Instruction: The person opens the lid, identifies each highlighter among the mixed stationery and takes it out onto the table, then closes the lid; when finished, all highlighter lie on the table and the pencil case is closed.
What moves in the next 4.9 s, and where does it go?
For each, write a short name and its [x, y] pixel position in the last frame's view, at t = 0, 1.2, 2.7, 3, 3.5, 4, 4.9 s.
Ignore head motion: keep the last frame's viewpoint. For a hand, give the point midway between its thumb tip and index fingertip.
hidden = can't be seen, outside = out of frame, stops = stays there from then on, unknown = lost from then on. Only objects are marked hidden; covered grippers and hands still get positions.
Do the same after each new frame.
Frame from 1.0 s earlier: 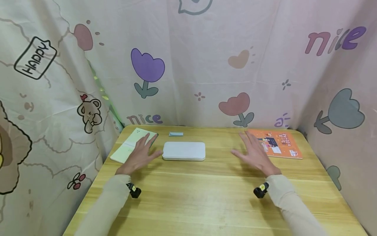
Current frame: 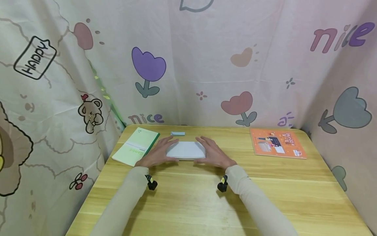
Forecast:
left hand: [174, 151] [175, 150] [161, 142] [161, 147] [166, 152] stops
right hand: [191, 151] [188, 152] [199, 147] [198, 144] [195, 153] stops

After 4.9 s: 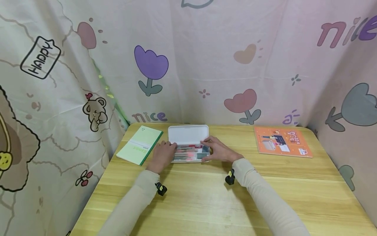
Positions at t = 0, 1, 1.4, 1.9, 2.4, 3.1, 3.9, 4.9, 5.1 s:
peach highlighter: hidden hidden [187, 147] [185, 146] [186, 172] stops
left hand: [171, 150] [174, 150] [174, 151] [170, 148] [172, 172] [173, 175] [171, 164] [176, 151] [176, 152]

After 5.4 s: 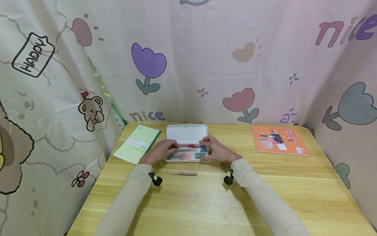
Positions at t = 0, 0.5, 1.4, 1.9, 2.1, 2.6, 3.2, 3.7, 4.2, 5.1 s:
gray-green highlighter: [183, 149] [180, 153] [184, 180] stops
orange highlighter: hidden hidden hidden hidden hidden hidden [182, 153] [181, 153] [179, 153] [184, 186]
left hand: [174, 151] [167, 155] [170, 181] [170, 183] [170, 183] [166, 165] [169, 153] [169, 153] [167, 154] [171, 188]

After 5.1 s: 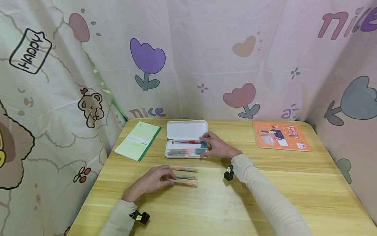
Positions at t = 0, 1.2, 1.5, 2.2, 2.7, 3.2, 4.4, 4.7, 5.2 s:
pink highlighter: [182, 151] [182, 151] [182, 151] [182, 151] [182, 151] [182, 151] [200, 147] [212, 158] [217, 166]
left hand: [171, 184] [167, 176] [163, 155] [169, 146] stops
right hand: [196, 148] [196, 148] [196, 148] [196, 148] [194, 147] [186, 155] [206, 149] [220, 159] [225, 168]

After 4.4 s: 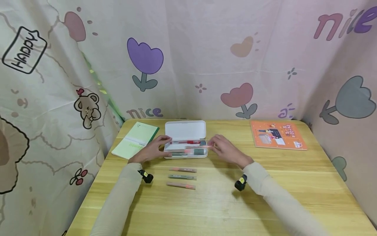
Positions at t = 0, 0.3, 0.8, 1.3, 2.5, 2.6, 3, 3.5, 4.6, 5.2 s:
pink highlighter: [199, 147] [211, 158] [216, 166] stops
pale green highlighter: hidden [181, 154] [181, 154] [181, 154] [181, 154] [181, 154] [181, 154] [180, 152] [216, 165] [216, 175]
right hand: [205, 149] [219, 159] [224, 168] [225, 170] [186, 154] [185, 155] [184, 157] [182, 156] [224, 168] [224, 179]

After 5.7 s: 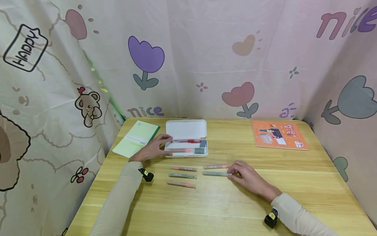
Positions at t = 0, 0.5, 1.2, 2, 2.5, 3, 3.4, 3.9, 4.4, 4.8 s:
coral pink highlighter: [181, 150] [181, 150] [181, 150] [181, 150] [181, 152] [180, 152] [191, 145] [213, 163] [217, 181] [218, 184]
right hand: [225, 178] [225, 178] [201, 151] [187, 151] [185, 154] [186, 152] [196, 147] [221, 165] [226, 185] [226, 189]

